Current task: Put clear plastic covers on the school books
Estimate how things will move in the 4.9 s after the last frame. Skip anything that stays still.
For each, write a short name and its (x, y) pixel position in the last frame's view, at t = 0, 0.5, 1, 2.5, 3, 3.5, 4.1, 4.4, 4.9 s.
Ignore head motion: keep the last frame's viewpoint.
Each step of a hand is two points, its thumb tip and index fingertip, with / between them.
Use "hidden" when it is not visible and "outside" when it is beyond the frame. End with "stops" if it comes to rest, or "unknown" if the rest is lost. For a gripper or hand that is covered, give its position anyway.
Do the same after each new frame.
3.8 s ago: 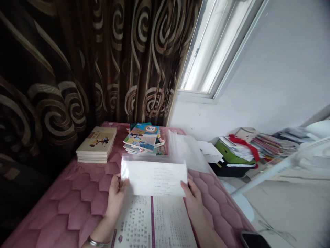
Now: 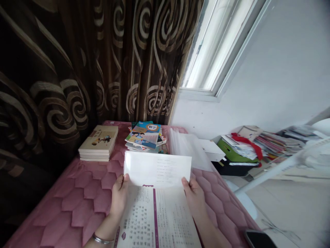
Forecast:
green and cream school book with clear plastic cover: (157, 195) (156, 196) (157, 195) (155, 198) (154, 203) (147, 217) stops
left hand: (130, 174)/(128, 183) (130, 175)/(128, 182) (130, 173)/(130, 182) outside/(168, 241) outside/(166, 247) outside/(160, 247) (147, 201)/(148, 184) (145, 197)/(146, 183) (144, 193)/(144, 178)
right hand: (182, 178)/(181, 183) (182, 178)/(181, 186) (183, 178)/(182, 186) (181, 176)/(181, 185) (180, 176)/(181, 185) (174, 185)/(174, 194) (174, 186)/(176, 188) (174, 187)/(171, 182) (162, 189)/(159, 177)

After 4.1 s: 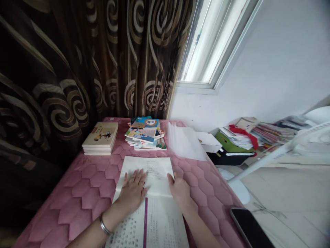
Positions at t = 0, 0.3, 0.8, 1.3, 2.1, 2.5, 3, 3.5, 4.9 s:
left hand: (146, 188)/(147, 174) (145, 185)/(146, 173) (144, 181)/(144, 168) (143, 173)/(143, 162) (139, 172)/(140, 160) (143, 168)/(139, 157) (132, 165)/(127, 157) (127, 182)/(126, 171) (124, 182)/(124, 176)
right hand: (170, 174)/(172, 176) (170, 175)/(169, 171) (160, 177)/(157, 167) (149, 184)/(156, 172) (131, 167)/(138, 157) (151, 167)/(160, 160) (158, 167)/(164, 160) (156, 167)/(163, 161) (123, 159)/(130, 158)

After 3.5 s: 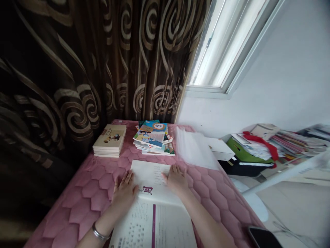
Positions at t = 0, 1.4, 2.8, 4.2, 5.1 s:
left hand: (135, 186)/(134, 175) (132, 186)/(132, 179) (163, 193)/(163, 180) (193, 204)/(182, 185) (177, 193)/(172, 176)
right hand: (163, 173)/(171, 167) (130, 162)/(137, 162) (175, 190)/(170, 183) (178, 173)/(183, 176) (176, 180)/(173, 173)

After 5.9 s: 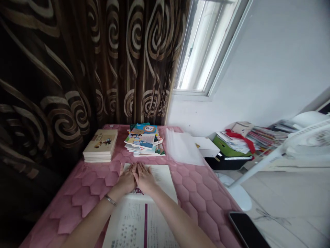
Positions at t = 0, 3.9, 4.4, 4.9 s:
green and cream school book with clear plastic cover: (146, 203) (156, 191) (148, 192) (139, 191)
left hand: (138, 177)/(138, 165) (164, 203)/(162, 184) (153, 183)/(156, 173) unknown
right hand: (134, 173)/(136, 164) (191, 191)/(195, 199) (179, 185)/(159, 174) (142, 196)/(142, 178)

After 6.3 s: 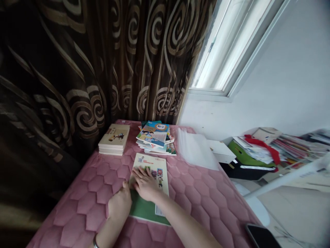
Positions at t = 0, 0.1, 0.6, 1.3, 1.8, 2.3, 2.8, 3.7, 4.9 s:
green and cream school book with clear plastic cover: (149, 188) (149, 188) (149, 188) (151, 186) (158, 192) stops
left hand: (122, 192)/(124, 183) (121, 193)/(124, 183) (122, 190)/(124, 184) (124, 191)/(127, 190) (137, 194)/(142, 189) (140, 194)/(152, 183) (154, 172)/(152, 161) (149, 171)/(149, 161) (141, 211)/(146, 194)
right hand: (133, 183)/(131, 172) (133, 174)/(132, 165) (131, 176)/(130, 166) (170, 190)/(166, 182) (182, 201)/(174, 194) (165, 201)/(168, 184) (166, 201)/(167, 184) (165, 171)/(168, 163) (179, 216)/(179, 198)

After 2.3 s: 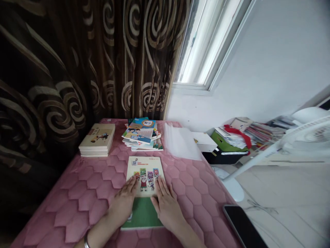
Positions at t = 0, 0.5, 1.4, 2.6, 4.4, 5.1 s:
left hand: (127, 195)/(139, 182) (140, 170)/(138, 159) (135, 170)/(136, 159) (127, 212)/(133, 194) (171, 215)/(169, 199) (136, 190)/(134, 175)
right hand: (152, 197)/(154, 180) (153, 197)/(154, 181) (151, 168)/(155, 159) (165, 210)/(166, 192) unknown

